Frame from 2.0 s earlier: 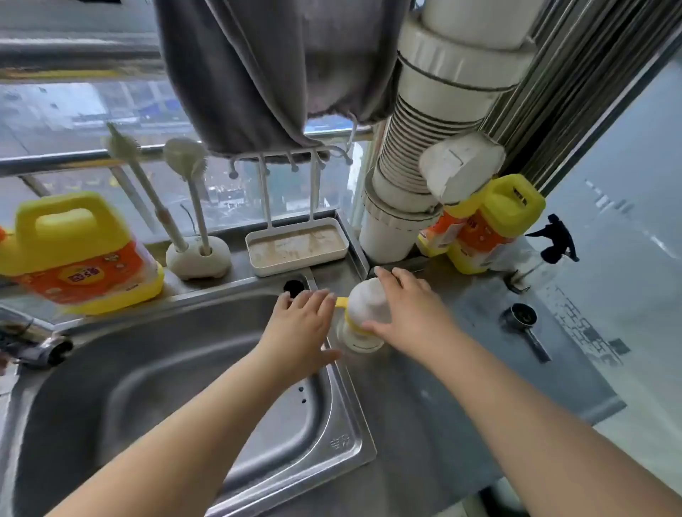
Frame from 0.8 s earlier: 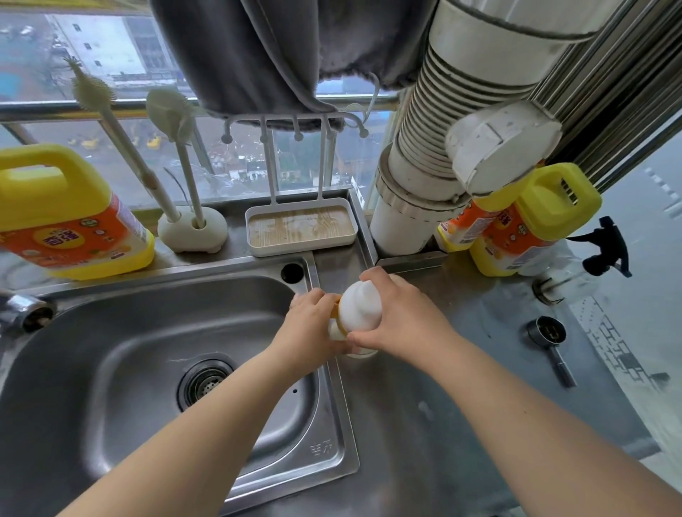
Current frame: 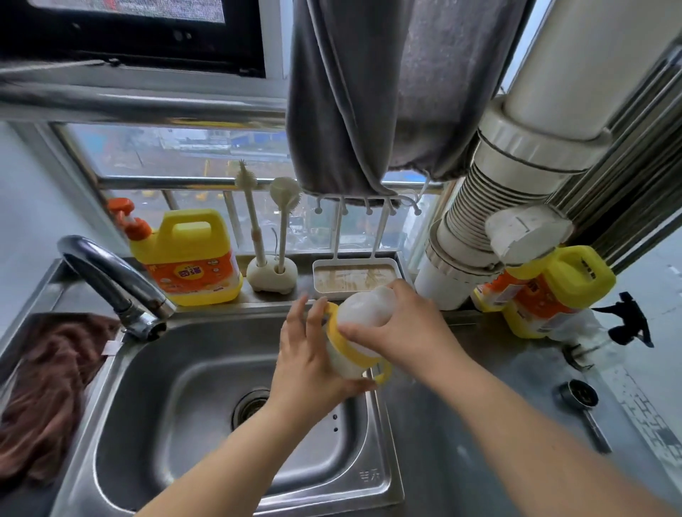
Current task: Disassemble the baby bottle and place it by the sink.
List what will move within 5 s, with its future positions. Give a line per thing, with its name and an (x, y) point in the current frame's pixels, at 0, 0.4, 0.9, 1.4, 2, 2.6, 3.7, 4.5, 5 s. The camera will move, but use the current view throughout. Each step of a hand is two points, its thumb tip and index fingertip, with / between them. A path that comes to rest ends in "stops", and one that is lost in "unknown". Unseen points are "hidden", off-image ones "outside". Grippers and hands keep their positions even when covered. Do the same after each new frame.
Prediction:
white dome bottle cap: (365, 313) (372, 346) (401, 341) (386, 329) (383, 323) (389, 318) stops
clear baby bottle body: (341, 360) (346, 385) (326, 387) (304, 380) (319, 371) (330, 364) (326, 377) (328, 381) (328, 367)
yellow collar ring with handles: (343, 340) (348, 371) (338, 370) (319, 364) (332, 358) (342, 345) (363, 371) (368, 375) (372, 353)
yellowish silicone nipple: hidden hidden (357, 354) (337, 348) (350, 343) (365, 331) (392, 363) (399, 368) (393, 349)
left hand: (377, 386)/(328, 298) (369, 410)/(355, 319) (352, 413)/(338, 330) (330, 404)/(315, 329) (346, 395)/(332, 324) (363, 393)/(331, 301) (327, 418)/(328, 327) (326, 422)/(336, 341) (334, 403)/(330, 329)
right hand: (339, 327)/(375, 292) (349, 378)/(370, 317) (387, 373)/(399, 314) (383, 345)/(386, 306) (383, 315)/(387, 284) (336, 354)/(360, 300) (350, 386)/(363, 336) (360, 402)/(363, 336) (390, 325)/(403, 335)

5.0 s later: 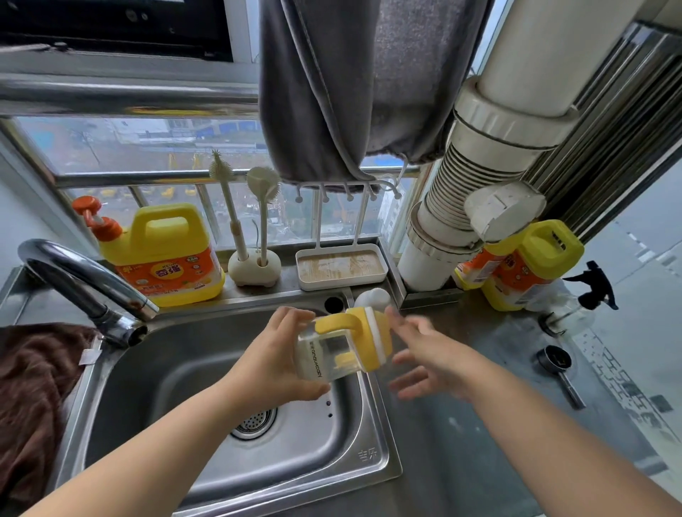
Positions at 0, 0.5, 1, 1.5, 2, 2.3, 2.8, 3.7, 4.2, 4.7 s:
clear baby bottle body: (323, 354) (319, 349) (331, 361) (360, 353) (394, 362) (394, 364) (396, 336) stops
yellow collar ring with handles: (364, 337) (357, 333) (372, 345) (418, 333) (438, 337) (439, 336) (464, 326) (377, 362) (276, 353) (276, 353)
yellowish silicone nipple: (385, 332) (383, 318) (392, 332) (441, 331) (458, 336) (458, 335) (483, 325) (399, 359) (301, 354) (301, 350)
pale bottle straw: (343, 358) (330, 340) (358, 352) (384, 363) (416, 366) (428, 359) (444, 348) (363, 395) hidden hidden
left hand: (331, 389)/(321, 317) (333, 390)/(318, 319) (340, 398)/(330, 327) (361, 392)/(350, 332) (398, 397)/(388, 332) (395, 387)/(383, 330) (401, 364)/(379, 315) (367, 368)/(355, 376) (288, 353)/(264, 318) (289, 350)/(287, 344)
right hand: (381, 307)/(392, 317) (357, 360)/(356, 296) (356, 357)/(359, 309) (410, 366)/(406, 302) (430, 371)/(422, 312) (433, 367)/(426, 309) (453, 352)/(457, 295) (369, 396)/(376, 324) (277, 384)/(288, 315) (277, 368)/(296, 314)

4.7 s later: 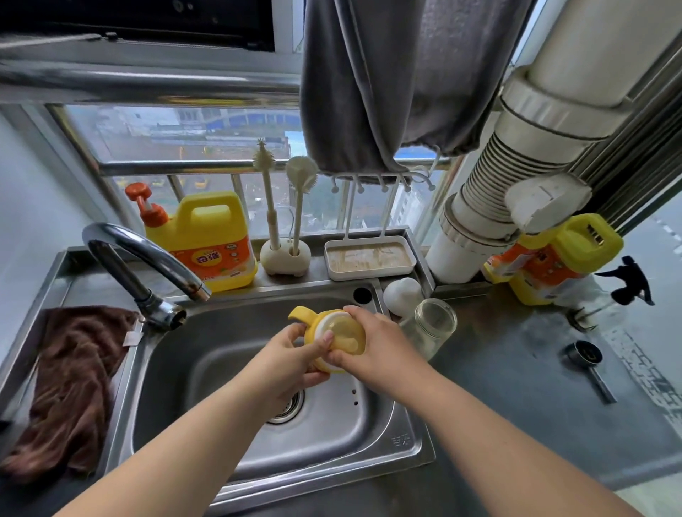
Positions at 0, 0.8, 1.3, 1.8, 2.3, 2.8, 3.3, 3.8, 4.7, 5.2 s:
yellow collar ring with handles: (323, 337) (332, 337) (328, 336) (323, 342) (359, 371) (422, 375) (430, 363) stops
yellowish silicone nipple: (345, 336) (353, 340) (349, 337) (359, 346) (451, 355) (526, 371) (503, 357) (490, 367) (453, 397) (430, 389)
pale bottle straw: hidden hidden (341, 377) (333, 365) (414, 366) (487, 377) (472, 373) (462, 382) (425, 388) (402, 391)
left hand: (335, 335)/(330, 329) (349, 354)/(341, 330) (341, 356)/(338, 337) (329, 353)/(326, 335) (357, 361)/(358, 367) (427, 385)/(417, 381) (438, 380)/(412, 367) (474, 389)/(474, 376) (442, 406)/(445, 418) (399, 393)/(407, 392)
right hand: (324, 351)/(339, 301) (337, 352)/(348, 296) (349, 350)/(341, 299) (347, 366)/(338, 314) (432, 367)/(433, 326) (512, 383)/(510, 343) (495, 372)/(485, 336) (483, 379)/(474, 343) (444, 423)/(429, 355) (415, 416)/(405, 352)

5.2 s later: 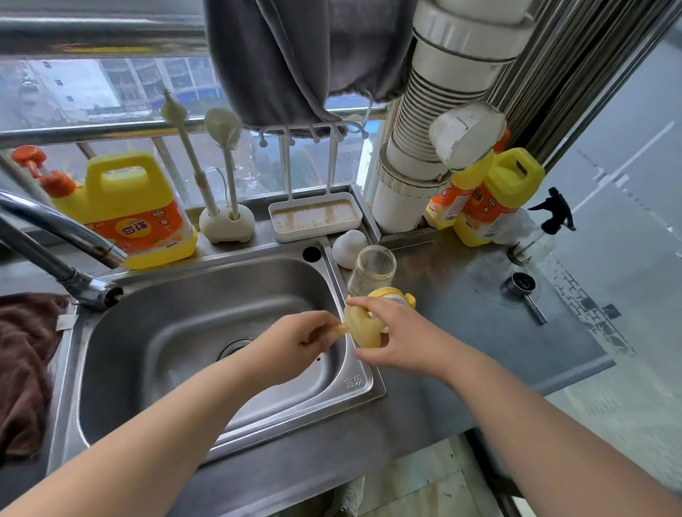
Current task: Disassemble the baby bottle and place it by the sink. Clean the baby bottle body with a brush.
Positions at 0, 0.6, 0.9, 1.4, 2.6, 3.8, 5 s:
yellowish silicone nipple: (364, 325) (431, 331) (441, 344) (410, 362) hidden hidden hidden
pale bottle straw: (339, 330) (369, 346) (406, 341) (396, 343) hidden hidden hidden
white round-headed bottle brush: (228, 160) (228, 160) (228, 160) (228, 160) (228, 160) (228, 161) (130, 226)
left hand: (335, 332)/(344, 331) (368, 341)/(366, 338) (397, 362)/(392, 354) (363, 372)/(368, 360) (172, 376)/(176, 359) (198, 284)/(208, 259) (4, 142)/(35, 152)
right hand: (351, 351)/(341, 295) (407, 354)/(415, 307) (419, 369)/(427, 325) (394, 391)/(404, 350) (244, 338)/(234, 317) (219, 154)/(224, 157) (77, 201)/(65, 215)

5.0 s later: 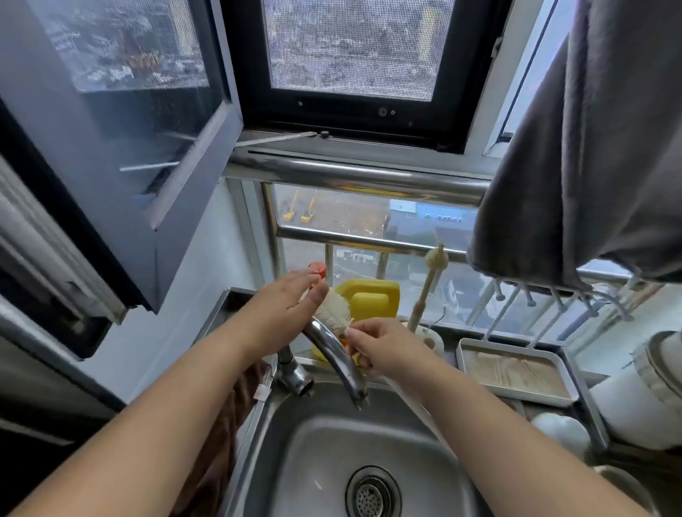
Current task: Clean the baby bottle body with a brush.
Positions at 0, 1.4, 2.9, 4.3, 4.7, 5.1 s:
clear baby bottle body: (623, 490) (623, 490) (616, 501) (407, 456) (394, 461) (402, 462)
white round-headed bottle brush: (375, 362) (369, 361) outside (488, 463) (463, 468) (464, 496)
left hand: (335, 284)/(328, 275) (315, 253)/(322, 281) outside/(596, 465) (424, 503)/(414, 407) (402, 507)/(401, 411) (412, 505)/(405, 415)
right hand: (345, 327)/(334, 339) (348, 329)/(339, 344) outside (493, 462)/(476, 458) (463, 464)/(431, 453) (461, 488)/(445, 493)

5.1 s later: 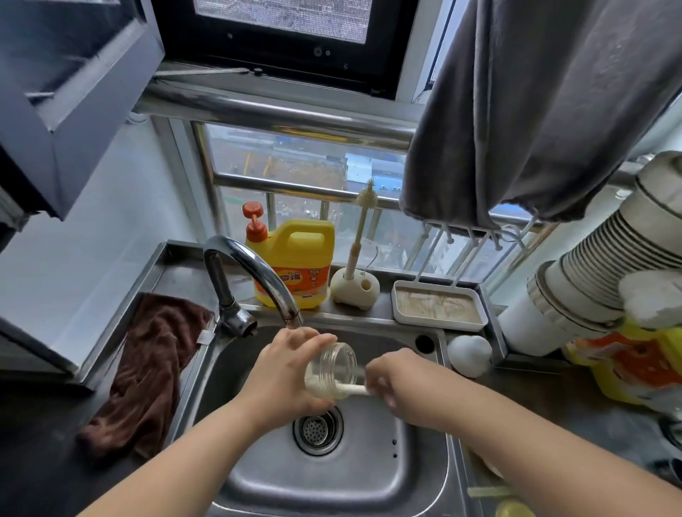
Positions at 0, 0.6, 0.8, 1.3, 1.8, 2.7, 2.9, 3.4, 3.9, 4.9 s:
clear baby bottle body: (331, 371) (347, 364) (351, 367) (347, 360) (347, 368) (347, 373) (346, 374) (350, 390) (366, 389) (370, 385)
white round-headed bottle brush: (382, 391) (409, 367) (405, 396) (415, 360) (427, 378) (423, 369) (409, 404) (425, 388) (427, 420) (448, 389)
left hand: (338, 402)/(336, 336) (347, 397)/(355, 332) (356, 397)/(359, 336) (352, 388)/(353, 329) (355, 398)/(355, 337) (353, 401)/(351, 340) (355, 399)/(349, 341) (359, 421)/(358, 357) (371, 420)/(372, 355) (377, 421)/(379, 350)
right hand: (379, 385)/(366, 391) (408, 369)/(396, 362) (384, 387)/(381, 396) (433, 383)/(413, 375) (435, 391)/(426, 382) (430, 399)/(425, 384) (393, 398)/(389, 395) (411, 380)/(410, 376) (415, 409)/(421, 422) (441, 386)/(439, 380)

